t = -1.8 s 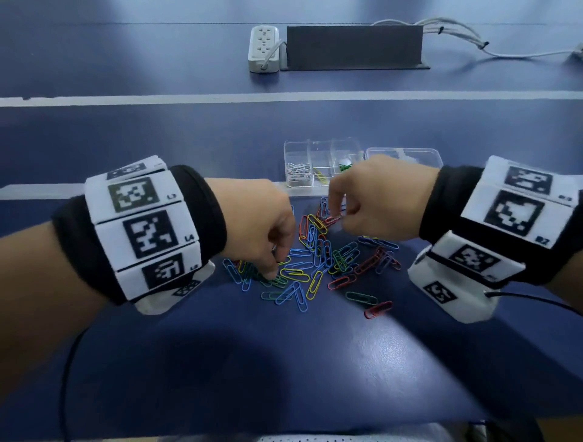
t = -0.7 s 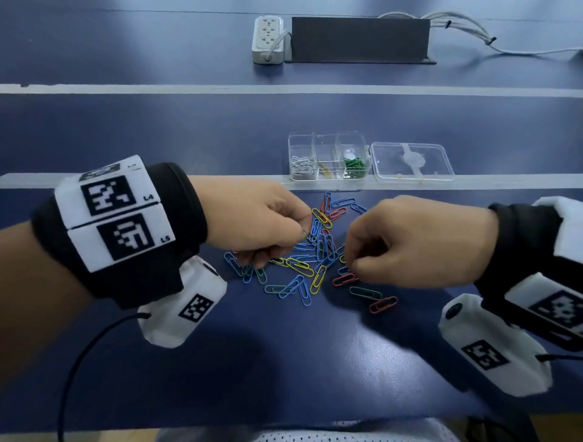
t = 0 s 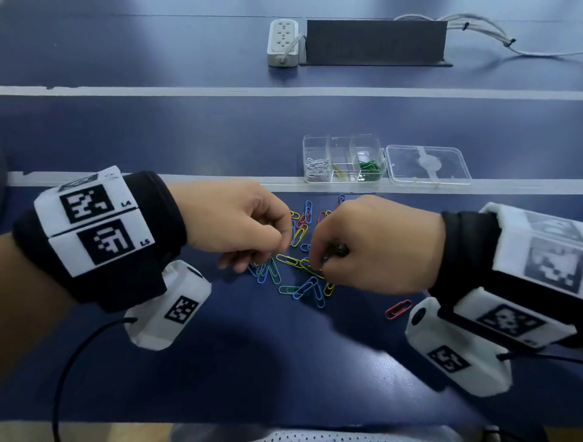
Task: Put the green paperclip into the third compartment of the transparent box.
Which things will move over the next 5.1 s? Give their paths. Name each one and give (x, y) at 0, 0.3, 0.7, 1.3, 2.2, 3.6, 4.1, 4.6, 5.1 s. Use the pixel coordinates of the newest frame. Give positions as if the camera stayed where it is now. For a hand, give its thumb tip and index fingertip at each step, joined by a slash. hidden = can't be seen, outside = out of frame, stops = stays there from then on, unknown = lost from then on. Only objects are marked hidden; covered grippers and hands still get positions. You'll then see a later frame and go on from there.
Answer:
green paperclip: (339, 250) hidden hidden hidden hidden (377, 154) (379, 156) (373, 166) (373, 166)
bunch of green paperclips: hidden hidden hidden hidden (235, 216) hidden (373, 166) stops
left hand: (268, 242)/(278, 257) (273, 263)/(253, 255) (266, 247)/(252, 250) (267, 243)/(233, 240) (247, 238)/(259, 222) (376, 154)/(398, 112) (368, 150)/(388, 105) (350, 157)/(361, 127) (349, 151)/(355, 132)
right hand: (314, 257)/(304, 267) (272, 289)/(299, 276) (284, 268)/(305, 267) (307, 228)/(289, 242) (269, 271)/(259, 245) (385, 152)/(378, 139) (375, 128)/(365, 126) (361, 156)/(355, 153) (380, 153)/(367, 157)

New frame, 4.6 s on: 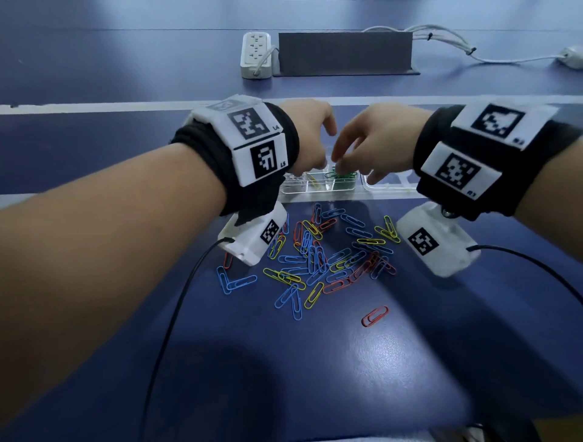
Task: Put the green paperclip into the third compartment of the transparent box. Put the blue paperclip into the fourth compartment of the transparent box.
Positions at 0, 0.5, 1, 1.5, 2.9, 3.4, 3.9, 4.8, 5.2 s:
bunch of blue paperclips: hidden (351, 222) (351, 222) (351, 222) hidden (358, 229) (352, 214) (351, 222) (365, 205)
left hand: (322, 167)/(333, 137) (321, 162)/(327, 142) (322, 165)/(325, 145) (328, 184)/(318, 186) (280, 190)/(280, 198) (298, 215)/(286, 214) (281, 200)/(295, 207) (307, 232)/(299, 234) (304, 226)/(304, 228)
right hand: (333, 166)/(328, 163) (352, 161)/(340, 166) (345, 165)/(336, 163) (349, 158)/(340, 165) (338, 204)/(311, 210) (359, 233)/(348, 225) (351, 217)/(335, 215) (325, 248)/(335, 247) (345, 207)/(351, 206)

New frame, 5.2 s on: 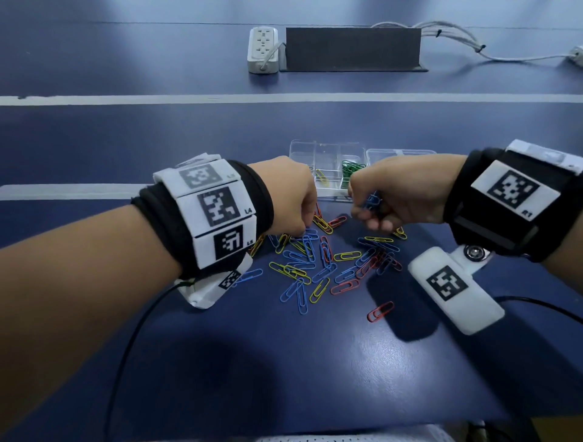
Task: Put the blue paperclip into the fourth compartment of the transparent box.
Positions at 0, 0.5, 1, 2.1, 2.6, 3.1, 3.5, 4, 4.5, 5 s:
bunch of blue paperclips: (373, 200) (353, 178) (318, 136) (303, 155) stops
left hand: (310, 221)/(310, 223) (311, 185)/(308, 185) (297, 134)/(303, 140) (303, 129)/(323, 120) (333, 200)/(330, 198) (332, 259)/(332, 253) (328, 232)/(341, 230) (333, 213)/(318, 224) (327, 227)/(320, 231) (296, 212)/(294, 224)
right hand: (352, 202)/(358, 201) (339, 179)/(327, 177) (306, 132)/(300, 127) (342, 146)/(333, 145) (364, 246)/(358, 237) (372, 247)/(371, 242) (376, 213)/(365, 222) (361, 238)/(349, 238) (362, 231)/(347, 234) (360, 224)/(347, 233)

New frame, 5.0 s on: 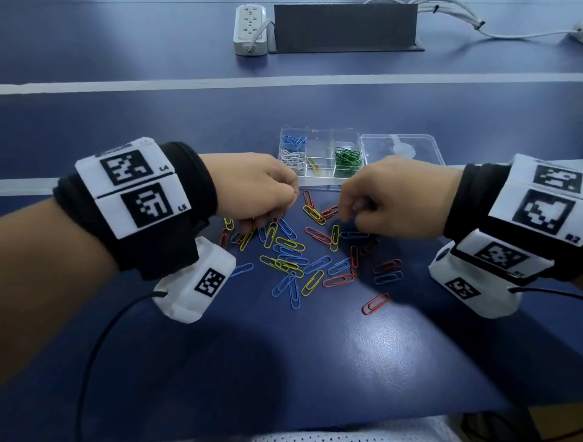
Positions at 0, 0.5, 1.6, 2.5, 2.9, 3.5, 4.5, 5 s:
left hand: (287, 203)/(284, 215) (300, 231)/(298, 227) (299, 118)/(318, 129) (255, 133)/(259, 110) (251, 182)/(253, 183) (242, 238)/(235, 226) (226, 218)/(237, 223) (249, 268)/(243, 260)
right hand: (354, 214)/(340, 224) (344, 231)/(337, 228) (346, 206)/(327, 211) (290, 124)/(280, 127) (291, 115)/(266, 119) (252, 223)/(261, 217) (291, 234)/(270, 245) (281, 254)/(272, 247)

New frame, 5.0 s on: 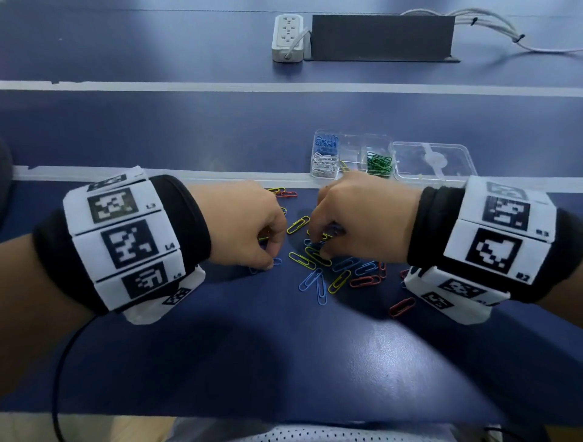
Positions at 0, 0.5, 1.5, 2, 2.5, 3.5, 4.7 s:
blue paperclip: (271, 263) (262, 259) (245, 250) (278, 178) hidden hidden hidden
bunch of blue paperclips: (319, 248) (319, 241) (320, 228) (341, 174) (359, 126) (352, 150) (352, 150)
left hand: (278, 263)/(273, 254) (284, 231)/(301, 228) (255, 270)/(247, 263) (288, 199)/(292, 197) (353, 123)/(360, 122) (344, 133)/(344, 133) (279, 213)/(272, 210)
right hand: (311, 251)/(301, 244) (328, 225)/(303, 227) (314, 231)/(304, 237) (339, 167)/(328, 176) (357, 127)/(345, 120) (359, 131)/(349, 137) (305, 205)/(298, 219)

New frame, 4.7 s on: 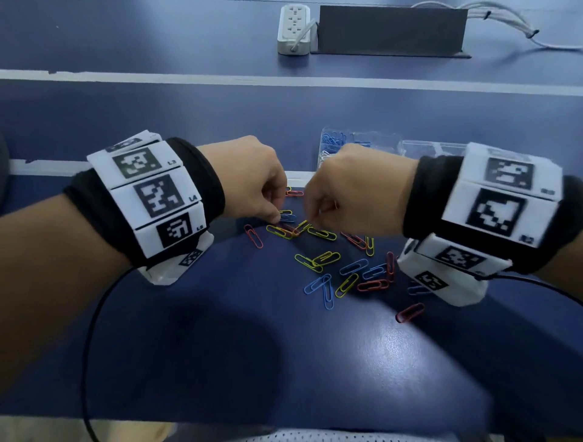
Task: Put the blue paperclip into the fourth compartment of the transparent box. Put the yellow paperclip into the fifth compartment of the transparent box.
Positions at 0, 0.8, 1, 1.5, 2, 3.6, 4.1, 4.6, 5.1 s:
blue paperclip: (317, 283) (317, 283) (317, 283) (317, 283) (327, 272) hidden hidden hidden hidden
blue paperclip: (419, 290) (419, 290) (419, 290) (419, 290) (419, 290) (426, 137) hidden hidden hidden
left hand: (285, 213)/(278, 210) (274, 191)/(288, 194) (288, 195)/(288, 205) (323, 248)/(326, 272) (332, 269)/(315, 260) (368, 137)/(347, 147) unknown
right hand: (312, 206)/(305, 220) (360, 233)/(344, 250) (375, 233)/(363, 248) (362, 258)/(360, 259) (370, 264)/(353, 256) (394, 132)/(392, 135) unknown

